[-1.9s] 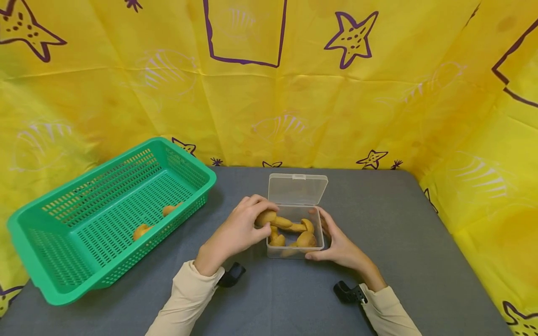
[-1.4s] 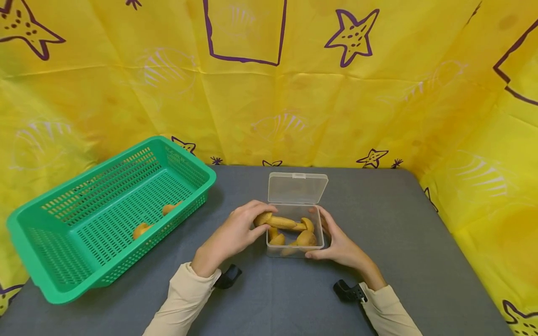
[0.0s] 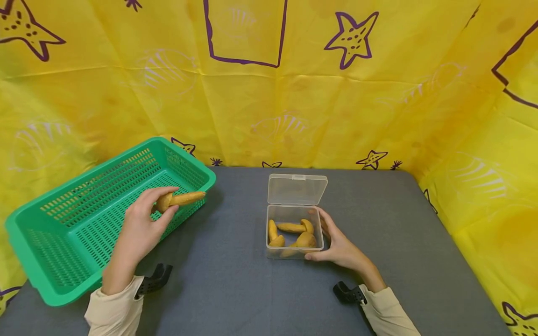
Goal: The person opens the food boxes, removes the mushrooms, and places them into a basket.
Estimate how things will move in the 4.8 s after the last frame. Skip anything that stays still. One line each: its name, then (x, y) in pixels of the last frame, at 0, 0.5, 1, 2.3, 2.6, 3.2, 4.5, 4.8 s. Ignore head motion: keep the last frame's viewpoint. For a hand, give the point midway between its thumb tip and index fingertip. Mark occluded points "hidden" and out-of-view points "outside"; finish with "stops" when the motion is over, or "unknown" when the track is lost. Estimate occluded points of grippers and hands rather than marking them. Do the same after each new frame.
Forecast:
yellow-brown mushroom: (180, 200) (159, 201) (148, 206) stops
left hand: (173, 200) (150, 200) (137, 205) (141, 205) (150, 201) (185, 204) (255, 228) (267, 233)

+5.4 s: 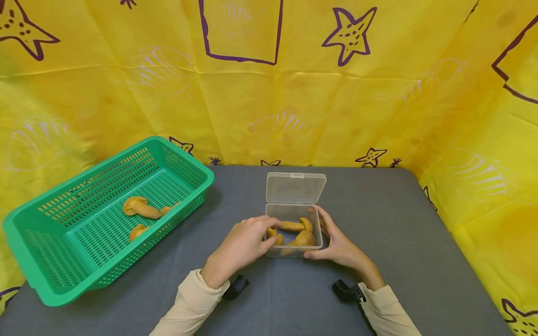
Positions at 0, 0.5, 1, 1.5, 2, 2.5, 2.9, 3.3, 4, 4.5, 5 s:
thick-stemmed yellow mushroom: (274, 234) (278, 239) (278, 234) (277, 226) (272, 224) (271, 226) (266, 227) (250, 217) (212, 194) (192, 184) (177, 182)
left hand: (279, 235) (279, 241) (278, 234) (275, 222) (274, 228) (268, 232) (265, 233) (247, 223) (208, 199) (188, 188) (172, 186)

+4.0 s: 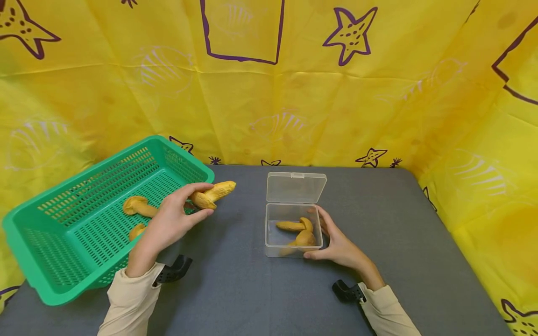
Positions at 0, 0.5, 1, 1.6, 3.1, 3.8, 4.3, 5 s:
thick-stemmed yellow mushroom: (213, 194) (192, 184) (178, 182) (174, 187) hidden (182, 192) stops
left hand: (208, 199) (188, 188) (172, 186) (171, 191) (205, 194) (246, 206) (272, 215) (294, 225)

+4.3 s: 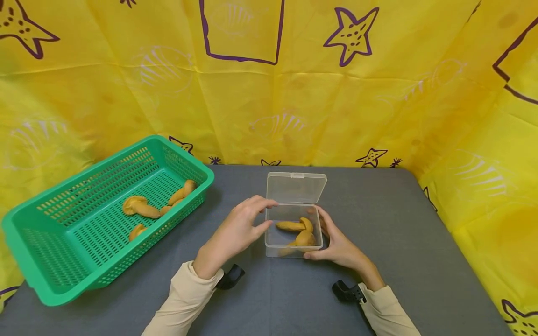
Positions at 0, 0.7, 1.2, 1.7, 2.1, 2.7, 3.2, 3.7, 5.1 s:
slender yellow mushroom: (296, 226) (296, 226) (296, 226) (300, 225) (303, 226) (304, 224) (300, 218) (288, 211) (202, 184)
left hand: (273, 216) (294, 225) (298, 226) (301, 226) (303, 225) (300, 225) (300, 220) (289, 212) (200, 182)

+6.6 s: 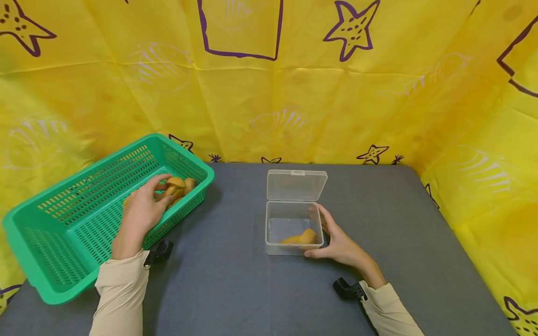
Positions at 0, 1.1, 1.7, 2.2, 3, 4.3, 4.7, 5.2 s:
left hand: (166, 186) (167, 184) (203, 186) (238, 200) (285, 218) (304, 240) stops

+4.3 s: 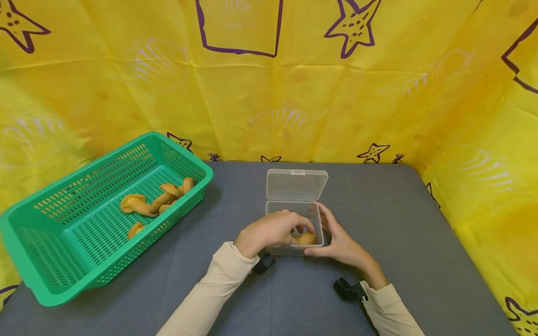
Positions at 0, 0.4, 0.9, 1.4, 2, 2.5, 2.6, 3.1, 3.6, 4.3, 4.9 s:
round-capped yellow mushroom: (303, 239) (303, 239) (302, 237) (304, 235) (304, 228) (296, 217) (294, 215) (270, 207) (248, 204) (214, 195) (183, 188)
left hand: (304, 241) (304, 240) (304, 238) (305, 236) (304, 228) (296, 217) (294, 215) (268, 205) (246, 202) (210, 193) (181, 186)

